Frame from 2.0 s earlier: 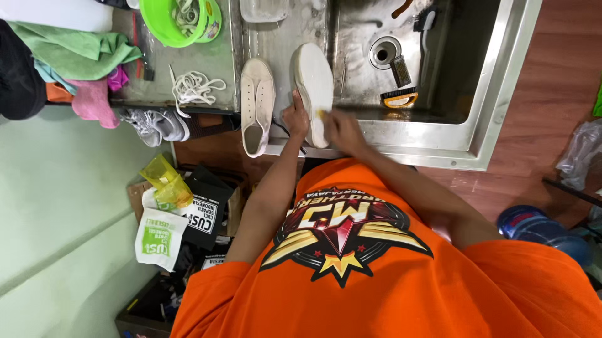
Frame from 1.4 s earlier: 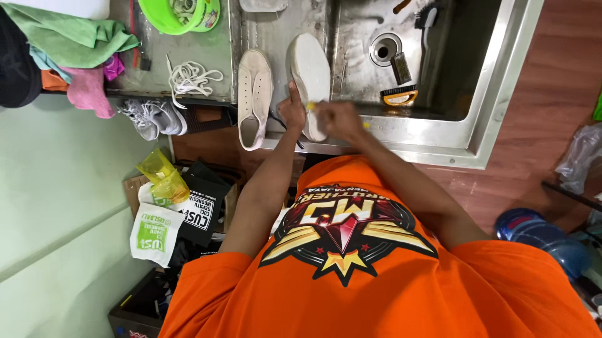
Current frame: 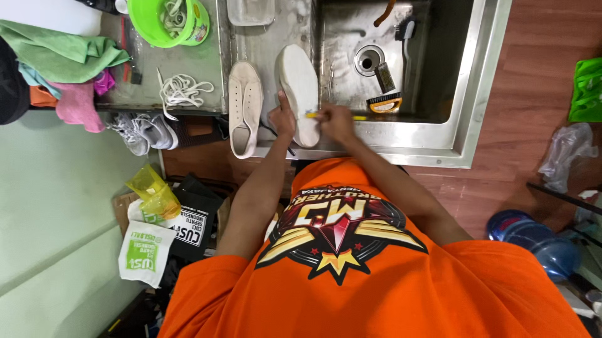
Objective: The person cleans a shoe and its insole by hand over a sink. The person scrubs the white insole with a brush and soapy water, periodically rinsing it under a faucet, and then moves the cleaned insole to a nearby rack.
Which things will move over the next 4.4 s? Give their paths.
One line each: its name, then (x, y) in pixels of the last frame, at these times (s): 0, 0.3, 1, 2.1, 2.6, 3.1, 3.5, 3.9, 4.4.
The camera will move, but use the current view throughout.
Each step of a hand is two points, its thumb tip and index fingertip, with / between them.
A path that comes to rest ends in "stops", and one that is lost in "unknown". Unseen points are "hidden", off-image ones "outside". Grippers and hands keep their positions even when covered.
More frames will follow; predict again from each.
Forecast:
yellow toothbrush: (336, 116) (337, 118) (339, 110) (340, 69) (328, 44) (318, 41) (308, 41) (317, 28) outside
right hand: (318, 119)/(318, 117) (322, 117)/(325, 117) (329, 116)/(321, 110) (322, 75)/(327, 76) (315, 47)/(316, 52) (306, 57)/(300, 57) (301, 53)/(297, 57) (306, 44)/(299, 43) outside

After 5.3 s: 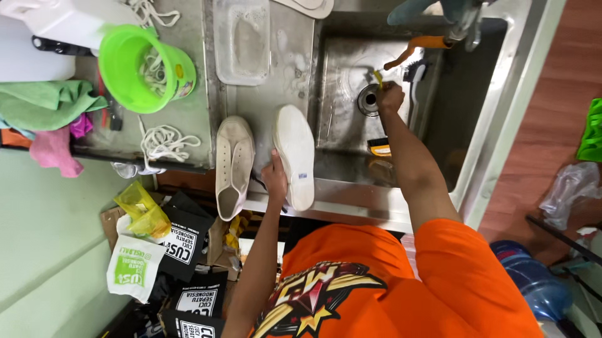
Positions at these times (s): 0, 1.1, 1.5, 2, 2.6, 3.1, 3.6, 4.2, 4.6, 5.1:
white sneaker with blue sole label: (294, 156) (300, 151) (302, 150) (299, 155) (301, 149) stops
yellow toothbrush: (384, 88) (443, 54) (397, 101) (280, 64) (268, 47) (316, 192) (321, 187) (322, 152) (322, 166) (314, 175)
left hand: (275, 152)/(286, 174) (282, 144)/(293, 166) (282, 144)/(293, 161) (279, 143)/(290, 167) (281, 142)/(293, 165) (280, 146)/(290, 170) (281, 143)/(291, 160) (280, 143)/(288, 168) stops
right hand: (378, 86)/(381, 85) (421, 33)/outside (395, 97)/(414, 71) (271, 61)/(268, 55) (262, 46)/(255, 36) (306, 186)/(307, 192) (309, 177)/(313, 189) (313, 142)/(311, 154) (308, 162)/(309, 168) (303, 171)/(302, 182)

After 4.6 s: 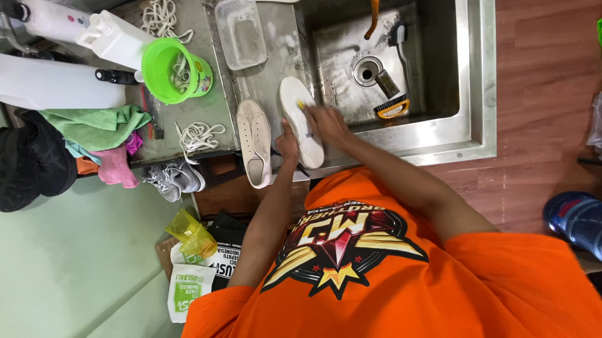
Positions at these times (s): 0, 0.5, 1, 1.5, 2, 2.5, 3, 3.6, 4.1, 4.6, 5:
yellow toothbrush: (319, 116) (312, 121) (304, 108) (296, 98) (297, 82) (301, 74) (329, 116) (321, 101) (326, 110) (334, 139) (334, 147)
right hand: (305, 115)/(309, 123) (301, 118)/(304, 132) (293, 109)/(295, 113) (284, 98)/(285, 102) (285, 82)/(282, 84) (290, 70)/(286, 71) (313, 109)/(315, 113) (311, 94)/(309, 89) (318, 103)/(316, 102) (323, 138)/(318, 135) (323, 148)/(317, 145)

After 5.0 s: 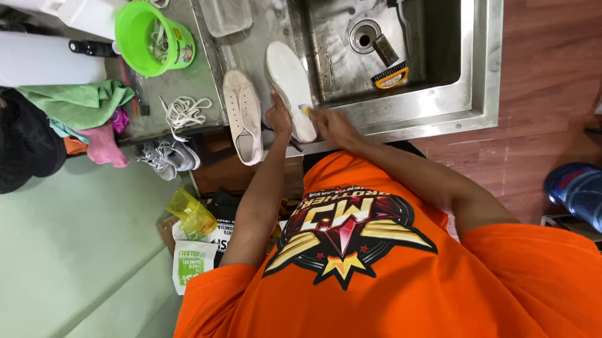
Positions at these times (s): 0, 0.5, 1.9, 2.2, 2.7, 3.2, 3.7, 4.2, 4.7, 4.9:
yellow toothbrush: (325, 121) (333, 99) (338, 93) (327, 99) (326, 102) (323, 110) (340, 104) (328, 109) (337, 105) (340, 107)
right hand: (314, 123)/(308, 120) (315, 105)/(312, 107) (318, 99)/(317, 101) (310, 101)/(305, 104) (309, 106)/(302, 108) (309, 112)/(301, 113) (324, 108)/(316, 108) (315, 109)/(307, 108) (326, 106)/(319, 101) (328, 107)/(323, 103)

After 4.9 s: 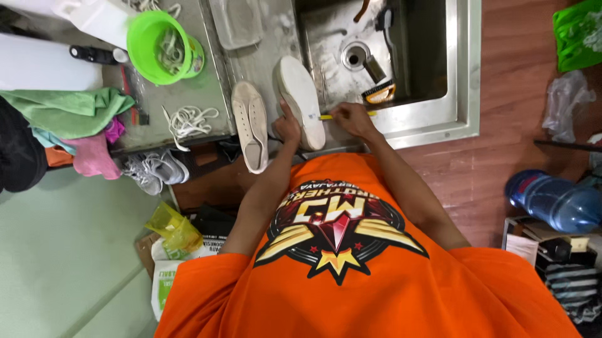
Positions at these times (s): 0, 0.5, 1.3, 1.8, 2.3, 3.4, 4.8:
yellow toothbrush: (346, 115) (334, 116) (340, 109) (332, 113) (347, 107) (330, 114) (350, 114)
right hand: (335, 114)/(330, 112) (321, 120)/(314, 118) (328, 111)/(320, 110) (319, 119)/(313, 116) (331, 108)/(327, 105) (318, 119)/(311, 117) (336, 116)/(329, 113)

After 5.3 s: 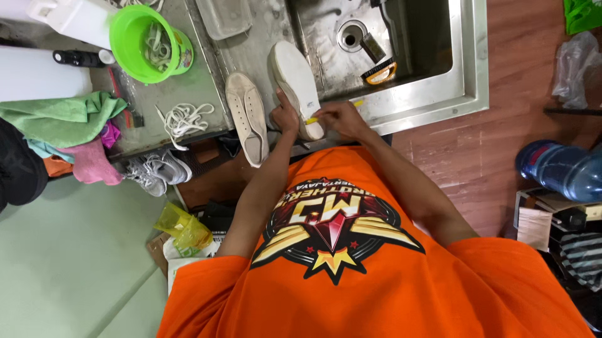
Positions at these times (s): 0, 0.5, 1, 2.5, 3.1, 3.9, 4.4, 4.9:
yellow toothbrush: (335, 112) (333, 130) (329, 150) (333, 151) (330, 129) (331, 122) (332, 129) (337, 149)
right hand: (321, 116)/(314, 115) (324, 125)/(322, 126) (326, 140)/(321, 145) (327, 144)/(324, 143) (323, 123)/(320, 121) (324, 117)/(321, 115) (327, 120)/(324, 122) (331, 137)/(328, 139)

